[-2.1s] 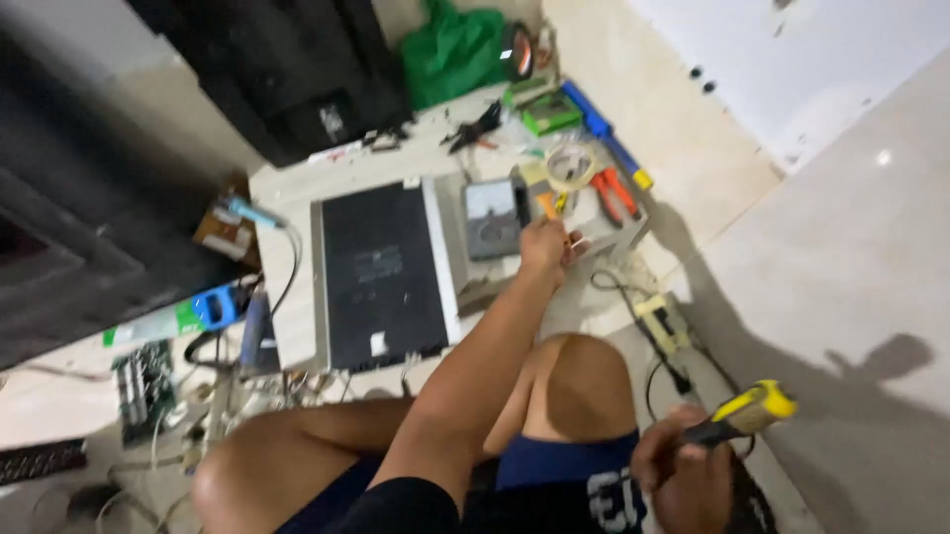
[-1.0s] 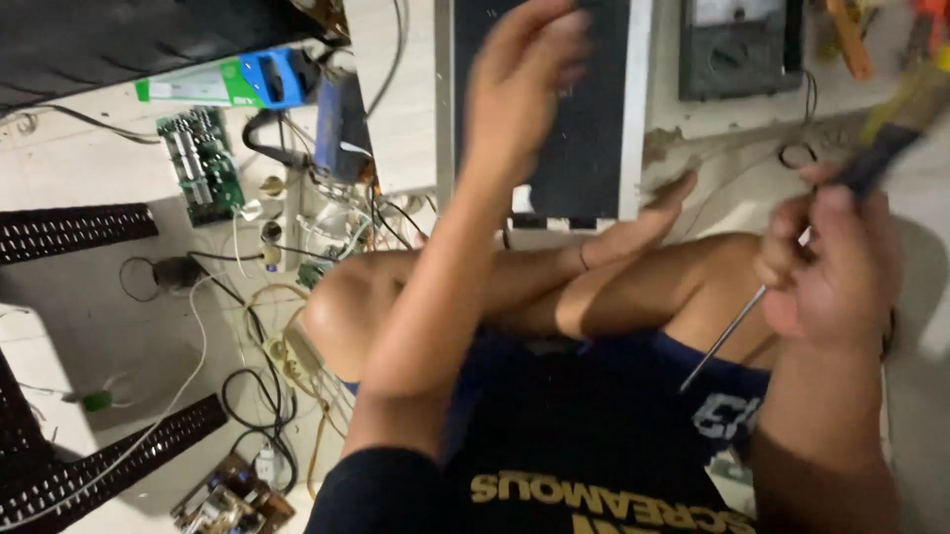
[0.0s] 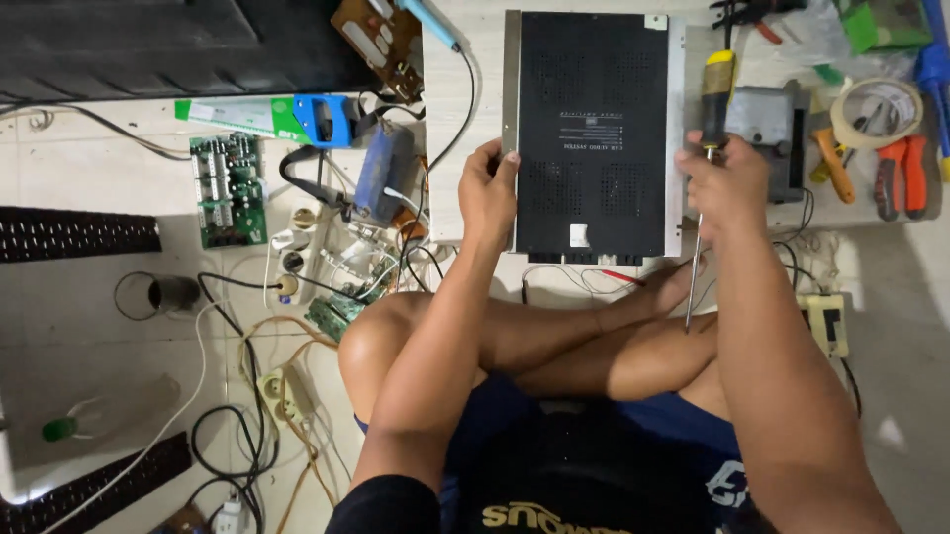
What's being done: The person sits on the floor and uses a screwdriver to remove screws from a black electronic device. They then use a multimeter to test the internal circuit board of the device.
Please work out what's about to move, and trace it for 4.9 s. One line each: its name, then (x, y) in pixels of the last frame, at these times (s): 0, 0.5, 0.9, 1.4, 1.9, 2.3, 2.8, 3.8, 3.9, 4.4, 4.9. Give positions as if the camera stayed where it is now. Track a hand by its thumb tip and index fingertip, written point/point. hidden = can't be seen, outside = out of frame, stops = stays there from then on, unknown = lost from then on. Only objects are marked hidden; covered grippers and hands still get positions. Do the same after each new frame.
yellow and black screwdriver: (710, 156) (865, 169) (706, 188) (655, 185) (663, 183) (675, 176) (609, 186) (628, 156) (638, 130) (789, 166) (764, 183)
left hand: (508, 154)/(502, 144) (510, 154)/(502, 127) (531, 228)/(544, 217) (534, 232)/(547, 233) (532, 231)/(547, 234) (527, 232)/(542, 235) (542, 241)/(552, 209) (539, 248)/(534, 231) (539, 245)/(536, 230) (536, 243)/(535, 246) (574, 253)/(600, 228)
right hand: (676, 153)/(690, 138) outside/(916, 87) (776, 207)/(664, 176) (714, 203)/(612, 173) (718, 203)/(626, 169) (684, 203)/(650, 162) (631, 213)/(588, 173) (564, 206)/(581, 194) (581, 195)/(579, 187) (661, 195)/(680, 184) (668, 214)/(679, 203)

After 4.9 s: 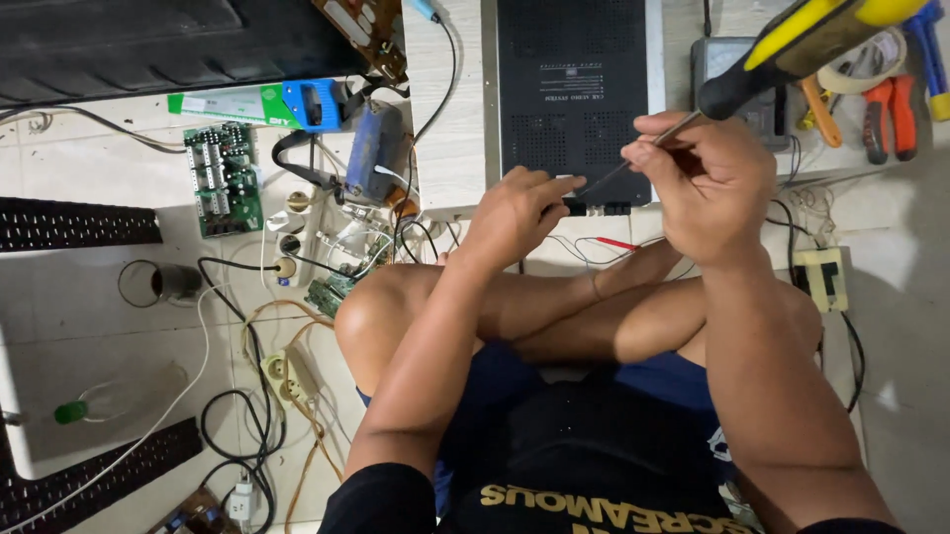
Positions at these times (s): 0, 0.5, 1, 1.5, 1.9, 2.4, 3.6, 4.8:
yellow and black screwdriver: (721, 96) (716, 91) (694, 97) (666, 108) (740, 80) (692, 99) (864, 103) (790, 53)
left hand: (557, 204)/(580, 177) (565, 209)/(579, 187) (583, 193)/(588, 183) (583, 193)/(585, 181) (517, 155)/(542, 148) (606, 187)/(614, 171) (611, 181)/(609, 179) (653, 199)/(656, 185)
right hand: (634, 140)/(644, 126) (640, 135)/(641, 125) (620, 140)/(624, 127) (815, 1)/outside (825, 4)/(762, 50) (820, 15)/(723, 79) (752, 135)/(758, 130) (732, 118)/(732, 112)

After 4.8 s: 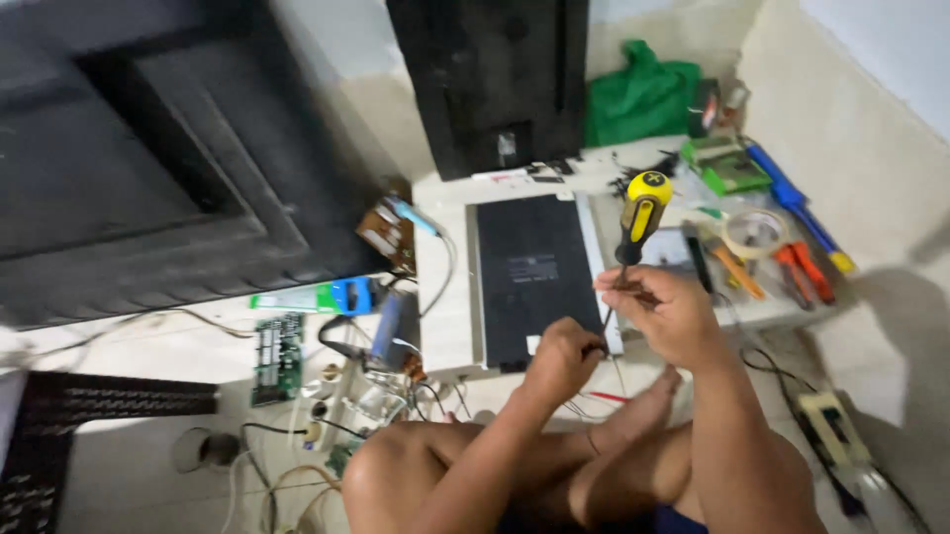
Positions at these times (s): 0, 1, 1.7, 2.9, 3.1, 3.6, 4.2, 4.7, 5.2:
yellow and black screwdriver: (628, 252) (704, 269) (803, 253) (773, 260) (723, 248) (620, 171) (664, 349) (644, 365) (641, 414)
black car audio amplifier: (536, 276) (536, 276) (536, 276) (536, 276) (536, 276) (529, 276) (526, 287) (532, 307) (533, 309)
left hand: (602, 353)/(603, 342) (598, 360)/(594, 351) (502, 191)/(512, 195) (463, 288)/(457, 284) (449, 302)/(453, 302) (471, 289)/(467, 286) (466, 301)/(463, 297) (477, 328)/(468, 325) (486, 253)/(470, 238)
right hand: (605, 292)/(606, 288) (660, 299)/(663, 284) (734, 264)/(742, 248) (709, 263)/(717, 252) (653, 255)/(661, 251) (586, 221)/(582, 207) (651, 376)/(649, 378) (632, 387)/(631, 385) (619, 404)/(604, 397)

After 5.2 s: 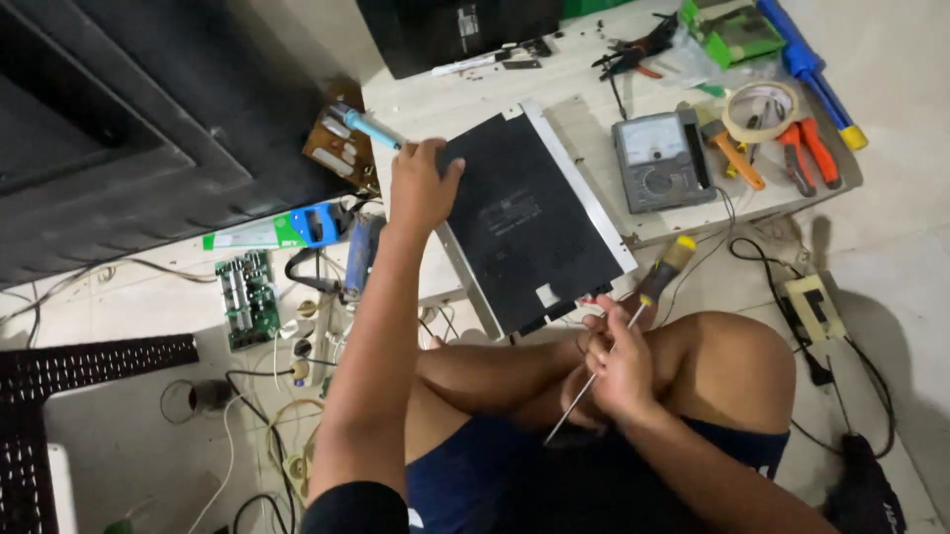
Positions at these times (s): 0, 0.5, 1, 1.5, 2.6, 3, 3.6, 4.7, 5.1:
yellow and black screwdriver: (635, 317) (623, 318) (630, 312) (655, 249) (866, 418) (880, 339) (798, 239) (511, 213) (486, 208)
black car audio amplifier: (518, 220) (513, 224) (520, 228) (481, 287) (492, 180) (506, 181) (518, 176) stops
left hand: (459, 161)/(439, 144) (513, 109)/(485, 130) (515, 122)/(470, 142) (389, 272)/(383, 241) (480, 246)/(467, 233) (497, 248)/(490, 242) (526, 288)/(518, 296) (472, 293)/(491, 272) (480, 279)/(486, 262)
right hand: (613, 310)/(597, 303) (604, 320)/(596, 302) (616, 320)/(605, 301) (634, 271)/(625, 250) outside/(947, 315) (905, 337)/(882, 289) (747, 240)/(762, 226) (469, 245)/(485, 235) (458, 238)/(466, 240)

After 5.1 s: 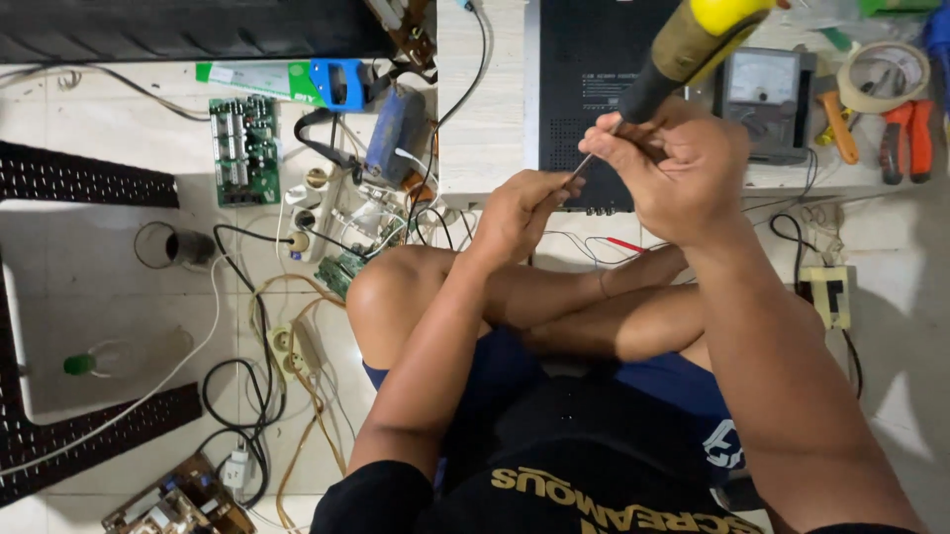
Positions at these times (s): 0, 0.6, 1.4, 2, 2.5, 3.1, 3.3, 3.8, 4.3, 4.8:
yellow and black screwdriver: (641, 101) (670, 117) (661, 100) (585, 114) (624, 78) (752, 109) (758, 112) (760, 99) (738, 77) (789, 64)
left hand: (560, 194)/(573, 176) (562, 194)/(574, 184) (567, 198)/(587, 176) (566, 216)/(557, 194) (556, 205)/(555, 196) (581, 208)/(588, 204) (589, 220)/(594, 214) (586, 214)/(589, 202) (638, 183)/(649, 166) (568, 154)/(585, 139)
right hand: (591, 131)/(596, 137) (738, 71)/outside outside/(595, 40) (574, 152)/(586, 151) (579, 150)/(609, 138) (679, 146)/(679, 137) (686, 146)/(683, 137) (688, 138)/(688, 131) (659, 161)/(724, 69) outside

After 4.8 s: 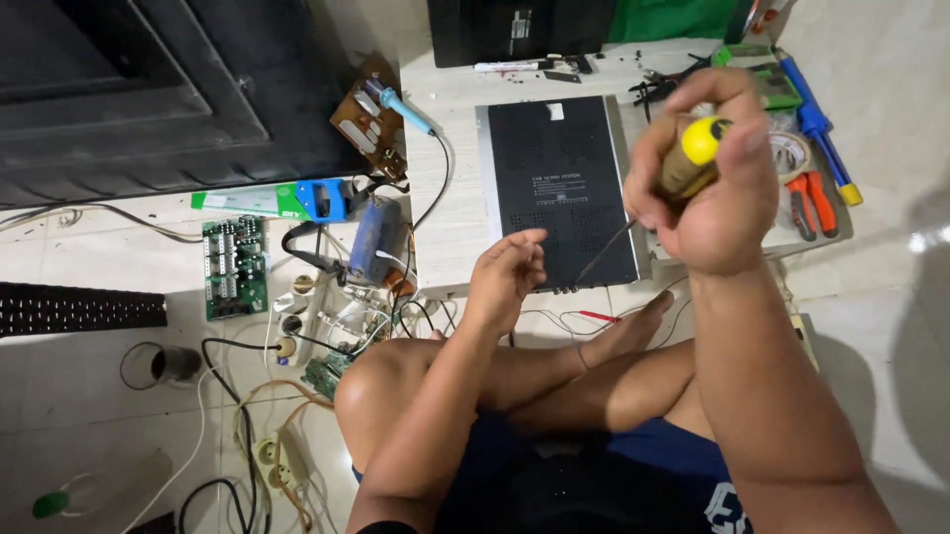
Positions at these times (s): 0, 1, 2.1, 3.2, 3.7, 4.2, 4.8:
yellow and black screwdriver: (663, 193) (677, 191) (637, 175) (758, 186) (750, 205) (767, 224) (771, 198)
left hand: (530, 248)/(543, 234) (593, 270)/(592, 265) (580, 283)/(573, 273) (596, 277)/(604, 268) (657, 273)/(662, 261) (657, 273)/(656, 265) (625, 277)/(620, 283)
right hand: (739, 129)/(679, 113) (765, 85)/(679, 89) (612, 224)/(604, 211) (692, 226)/(694, 216) (680, 231)/(691, 238) (868, 228)/(836, 254) (881, 144)/(862, 134)

